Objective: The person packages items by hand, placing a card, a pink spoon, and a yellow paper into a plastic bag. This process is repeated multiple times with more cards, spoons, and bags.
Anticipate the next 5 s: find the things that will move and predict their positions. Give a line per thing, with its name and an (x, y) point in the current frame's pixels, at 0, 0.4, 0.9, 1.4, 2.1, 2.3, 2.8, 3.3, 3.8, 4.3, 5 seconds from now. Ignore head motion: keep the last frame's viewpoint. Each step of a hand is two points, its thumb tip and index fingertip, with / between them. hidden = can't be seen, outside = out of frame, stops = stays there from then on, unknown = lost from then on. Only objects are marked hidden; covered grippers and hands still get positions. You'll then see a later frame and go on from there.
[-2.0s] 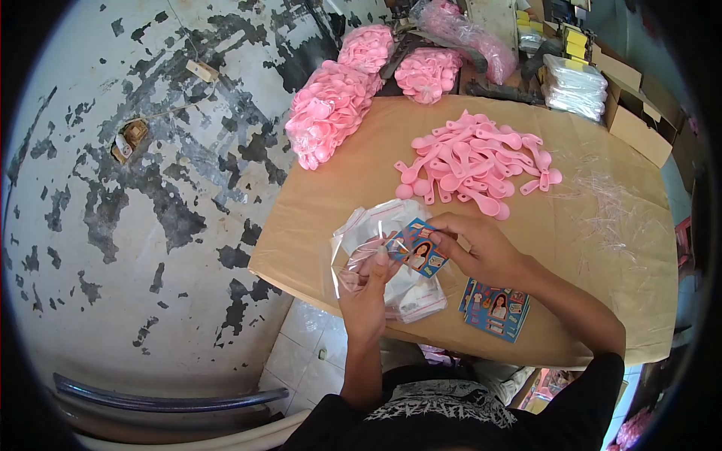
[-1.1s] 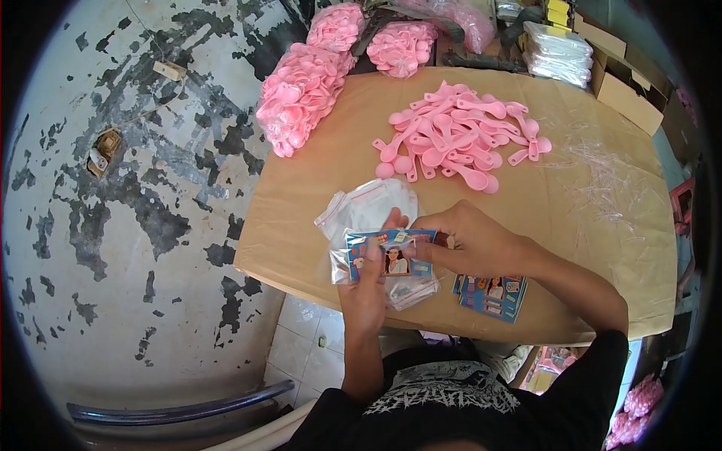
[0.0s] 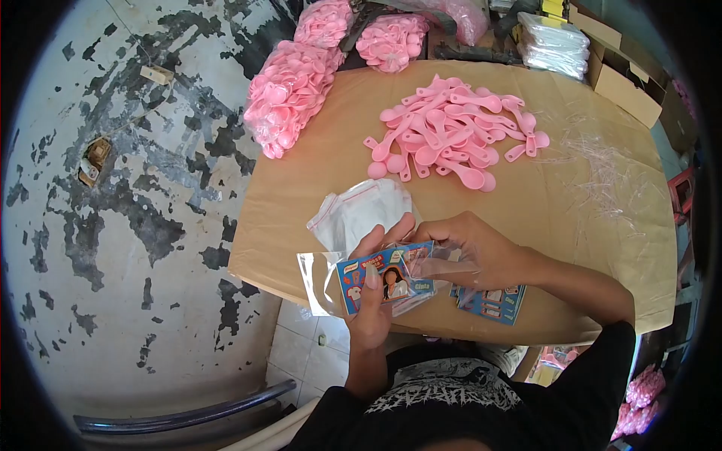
blue picture card with yellow back: (386, 277) (384, 275) (376, 272) (371, 275) (364, 272) (364, 278) (364, 283) (368, 279) (367, 289) (325, 277) (324, 278)
clear plastic bag: (386, 277) (385, 275) (378, 272) (385, 273) (385, 269) (386, 275) (387, 279) (391, 273) (392, 285) (360, 264) (357, 264)
left hand: (372, 275)/(374, 222) (375, 272)/(385, 218) (359, 267)/(374, 216) (388, 264)/(399, 219) (379, 262)/(381, 225) (388, 268)/(382, 230) (400, 274)/(385, 238) (407, 272)/(392, 239) (427, 289)/(402, 251) (377, 269)/(338, 239) (379, 267)/(339, 238)
right hand: (417, 273)/(411, 260) (415, 271)/(405, 258) (414, 268)/(402, 251) (421, 271)/(407, 258) (411, 263)/(398, 253) (419, 269)/(401, 255) (420, 278)/(403, 263) (417, 271)/(412, 261) (415, 282)/(416, 273) (462, 190)/(461, 168) (476, 165)/(474, 153)

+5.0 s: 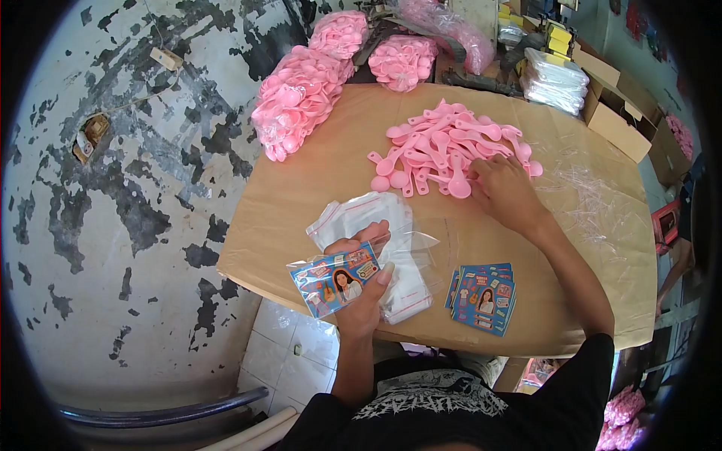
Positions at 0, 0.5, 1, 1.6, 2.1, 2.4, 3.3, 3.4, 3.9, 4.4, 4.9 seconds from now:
blue picture card with yellow back: (337, 280) (336, 280) (350, 277) (353, 266) (355, 279) (357, 278) (418, 279) (466, 258) (499, 292) (483, 310) (477, 317)
clear plastic bag: (370, 268) (369, 268) (382, 264) (386, 253) (390, 262) (397, 261) (452, 263) (489, 246) (482, 261) (484, 276) (481, 285)
pink plastic spoon: hidden (507, 151) (498, 183) (479, 228) (477, 198) (480, 194) (481, 265) (529, 237) (479, 277) (478, 292) (474, 295)
left hand: (391, 272)/(355, 241) (387, 272)/(352, 240) (392, 267)/(360, 232) (385, 258)/(358, 220) (395, 271)/(362, 233) (390, 267)/(362, 231) (434, 295)/(392, 240) (437, 291)/(372, 232) (511, 297)/(502, 240) (455, 264)/(465, 235) (461, 271)/(462, 232)
right hand: (477, 187)/(476, 175) (497, 154)/(501, 141) (488, 189)/(473, 165) (480, 238)/(462, 190) (475, 233)/(466, 168) (492, 218)/(477, 173) (513, 245)/(506, 237) (555, 212)/(551, 207) (535, 204)/(530, 168) (493, 249)/(489, 221) (488, 253)/(488, 233)

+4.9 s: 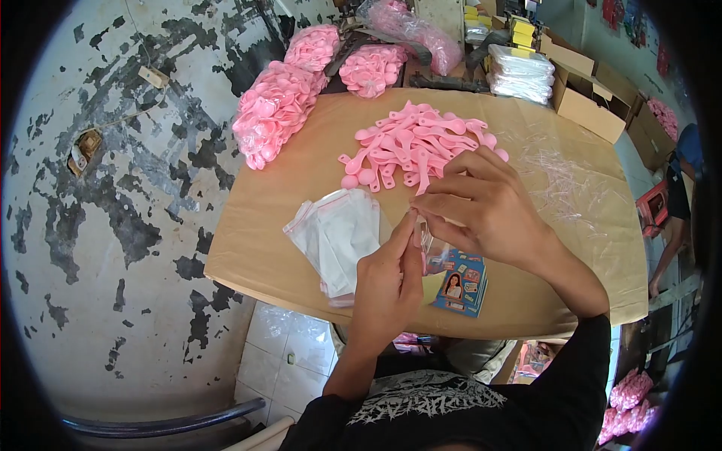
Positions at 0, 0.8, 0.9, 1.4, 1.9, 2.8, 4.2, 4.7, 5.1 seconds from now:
blue picture card with yellow back: (432, 286) (460, 282) (466, 279) (468, 274) (473, 286) (515, 296) hidden hidden hidden
clear plastic bag: (433, 255) (471, 245) (477, 244) (475, 255) (480, 276) (521, 286) hidden hidden hidden
pink plastic spoon: (426, 265) (462, 252) (467, 250) (472, 244) (471, 251) hidden hidden hidden hidden
left hand: (413, 244)/(411, 208) (453, 218)/(461, 198) (460, 214)/(468, 191) (467, 231)/(474, 214) (466, 246)/(476, 238) (474, 296)/(473, 254) (316, 292)/(313, 292) (318, 291)/(315, 290) (320, 288)/(317, 285)
right hand: (435, 223)/(430, 202) (543, 212)/(538, 190) (490, 253)/(484, 233) (491, 243)/(483, 229) (505, 258)/(498, 250) (529, 281)/(537, 248) (612, 325)/(619, 324) (615, 329)/(620, 327) (621, 330)/(625, 328)

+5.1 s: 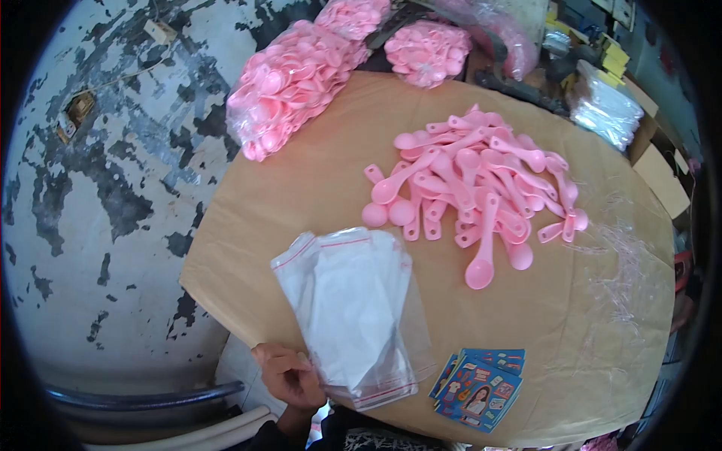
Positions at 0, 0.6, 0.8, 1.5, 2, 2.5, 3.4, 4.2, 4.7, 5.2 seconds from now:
blue picture card with yellow back: (478, 395) (478, 395) (478, 395) (478, 395) (534, 331) (521, 366) (503, 383) (520, 374) (495, 399) (489, 401)
clear plastic bag: hidden (357, 314) (362, 316) (467, 372) (444, 373) (417, 364) (445, 351) (467, 378) (448, 389) (432, 395)
left hand: (306, 367)/(302, 364) (336, 373)/(345, 345) (336, 373)/(344, 344) (433, 390)/(481, 352) (469, 389)/(475, 347) (478, 376)/(485, 333) (496, 396)/(507, 350) (441, 382)/(478, 341) (479, 408)/(515, 373) (484, 424)/(519, 387)
right hand: (612, 426)/(616, 422) (420, 323)/(428, 271) (401, 319)/(409, 280) (516, 411)/(527, 375) (549, 367)/(549, 353) (542, 396)/(543, 382) (516, 418)/(523, 398) (527, 411)/(525, 395) (501, 428)/(499, 414) (500, 427)/(497, 415)

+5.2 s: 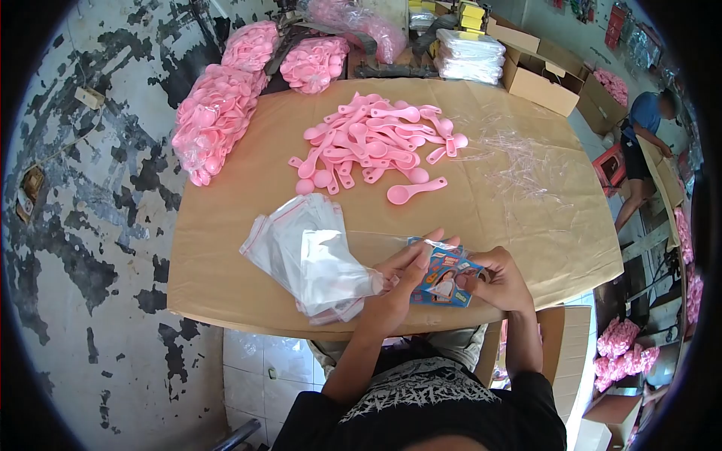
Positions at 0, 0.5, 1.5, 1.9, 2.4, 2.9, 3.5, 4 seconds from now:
blue picture card with yellow back: (443, 277) (424, 277) (343, 269) (359, 262) (491, 205) (473, 293) (458, 297) (444, 312)
clear plastic bag: (387, 268) (430, 275) (369, 256) (388, 251) (491, 205) (471, 261) (462, 272) (455, 280)
pink plastic spoon: (416, 189) (416, 189) (458, 194) (445, 241) (488, 215) (458, 270) (450, 273) (440, 289)
left hand: (426, 257)/(441, 233) (409, 276)/(428, 236) (354, 260)/(343, 225) (358, 258)/(362, 225) (492, 264)/(451, 200) (465, 296)/(471, 264) (448, 245)/(445, 226) (440, 259)/(445, 235)
right hand: (457, 281)/(449, 273) (440, 282)/(432, 273) (465, 200)/(460, 196) (470, 245)/(455, 234) (512, 204)/(519, 202) (489, 217)/(485, 194) (466, 236)/(465, 221) (495, 215)/(495, 200)

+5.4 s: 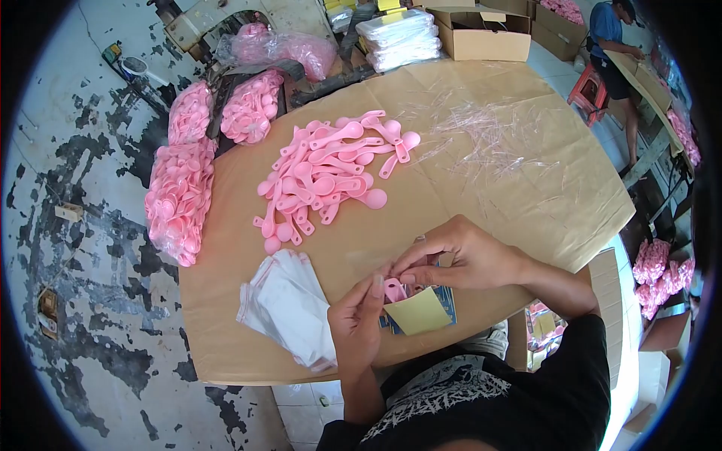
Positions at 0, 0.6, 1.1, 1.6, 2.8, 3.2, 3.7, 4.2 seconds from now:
pink plastic spoon: (396, 292) (389, 293) (387, 289) (383, 283) hidden hidden hidden hidden
clear plastic bag: hidden hidden hidden hidden (287, 311) (287, 311) (287, 303) (326, 276)
left hand: (371, 282)/(375, 261) (371, 288)/(378, 266) (371, 293)/(384, 288) (400, 300)/(384, 292) (314, 354)/(299, 338) (315, 353)/(299, 337) (318, 361)/(307, 339) (359, 310)/(359, 290)
right hand: (411, 279)/(397, 270) (411, 281)/(395, 273) (432, 271)/(417, 280) (434, 253)/(421, 254) (389, 324)/(380, 316) (324, 310)/(332, 297) (319, 277)/(320, 275) (397, 287)/(387, 276)

